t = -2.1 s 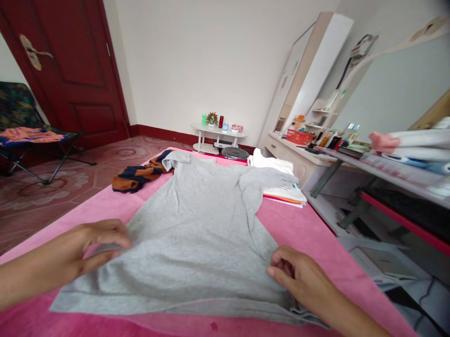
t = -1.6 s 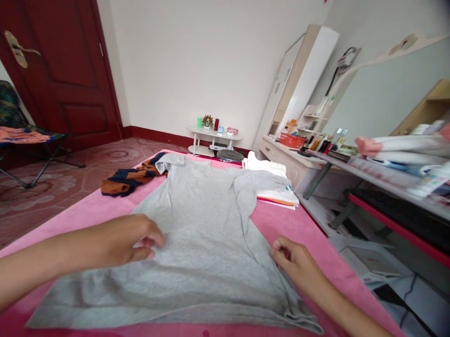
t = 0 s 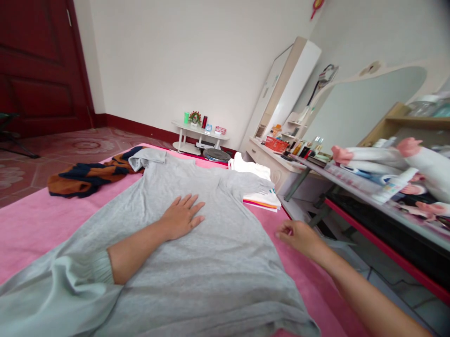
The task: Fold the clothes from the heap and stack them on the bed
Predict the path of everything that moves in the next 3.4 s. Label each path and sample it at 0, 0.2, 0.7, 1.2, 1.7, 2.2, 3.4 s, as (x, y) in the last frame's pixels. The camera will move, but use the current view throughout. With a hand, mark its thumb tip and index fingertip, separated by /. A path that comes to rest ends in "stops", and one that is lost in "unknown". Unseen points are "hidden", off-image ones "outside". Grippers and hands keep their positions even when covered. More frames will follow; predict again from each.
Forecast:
gray T-shirt: hidden (202, 230) (204, 215) (204, 211) (201, 209) (197, 209) hidden

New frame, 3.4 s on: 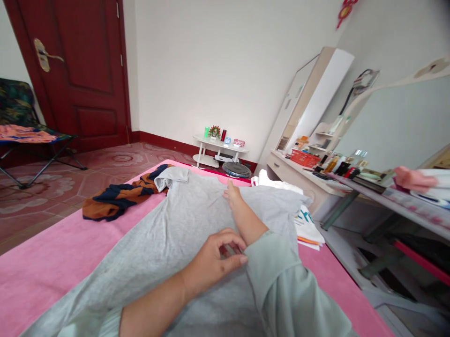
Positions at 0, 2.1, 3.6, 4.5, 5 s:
gray T-shirt: hidden (199, 241) (210, 249) (198, 255) (216, 276)
left hand: (249, 260)/(248, 257) (246, 283)/(246, 299) (203, 171)/(200, 166) unknown

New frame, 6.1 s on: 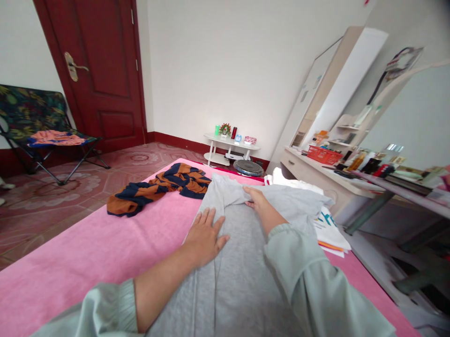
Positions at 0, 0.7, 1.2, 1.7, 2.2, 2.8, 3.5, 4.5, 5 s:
gray T-shirt: (243, 243) (238, 239) (238, 240) (239, 242) (239, 277) (241, 296) (238, 280) (242, 290) (242, 279)
left hand: (229, 237)/(224, 218) (226, 236)/(223, 222) (220, 230)/(223, 234) (223, 231)/(227, 220) (219, 226)/(222, 211) (214, 305)/(215, 264) (203, 326)/(204, 329) (208, 322)/(212, 335) (225, 239)/(231, 225)
right hand: (243, 187)/(242, 189) (245, 194)/(248, 191) (250, 194)/(253, 186) (243, 189)/(253, 181) (234, 236)/(230, 222) (256, 324)/(239, 286) (218, 220)/(219, 210) (222, 226)/(225, 213) (243, 237)/(238, 227)

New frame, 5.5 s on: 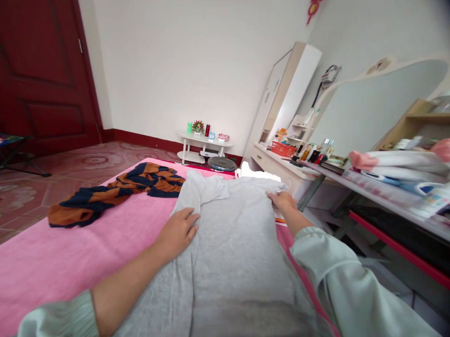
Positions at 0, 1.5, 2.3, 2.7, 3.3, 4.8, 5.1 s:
gray T-shirt: (221, 239) (210, 266) (214, 235) (212, 230) (207, 231) (205, 251) (211, 240)
left hand: (196, 226)/(200, 216) (196, 228)/(201, 220) (219, 193)/(218, 193) (215, 169)/(215, 171) (206, 187)/(205, 179) (211, 233)/(217, 218) (212, 226)/(213, 213)

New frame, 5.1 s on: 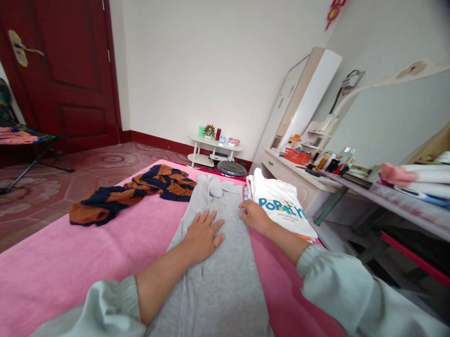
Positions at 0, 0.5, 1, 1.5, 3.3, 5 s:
gray T-shirt: (221, 251) (225, 248) (223, 247) (223, 247) (204, 281) (212, 232)
left hand: (224, 236)/(224, 221) (224, 235)/(224, 221) (224, 235)/(224, 221) (224, 235)/(223, 221) (171, 244)/(189, 244) (199, 197)/(197, 186)
right hand: (245, 214)/(240, 209) (244, 193)/(240, 192) (239, 187)/(237, 180) (229, 183)/(230, 181) (275, 318)/(249, 310) (239, 207)/(241, 193)

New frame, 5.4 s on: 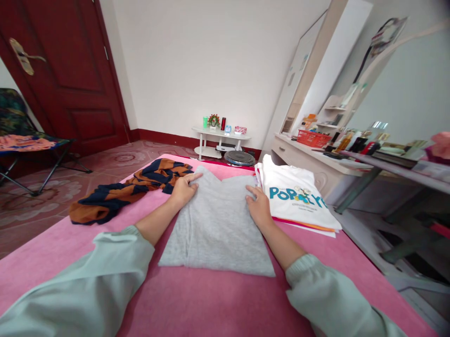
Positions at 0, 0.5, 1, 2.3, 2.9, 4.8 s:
gray T-shirt: (218, 223) (221, 226) (220, 221) (216, 232) (218, 229) (212, 213)
left hand: (198, 186)/(202, 176) (224, 200)/(224, 190) (213, 215)/(212, 200) (159, 284)/(158, 273) (179, 252)/(157, 259) (167, 275)/(192, 256)
right hand: (248, 198)/(246, 188) (223, 198)/(225, 187) (230, 209)/(232, 197) (277, 284)/(274, 277) (259, 252)/(264, 250) (243, 193)/(231, 192)

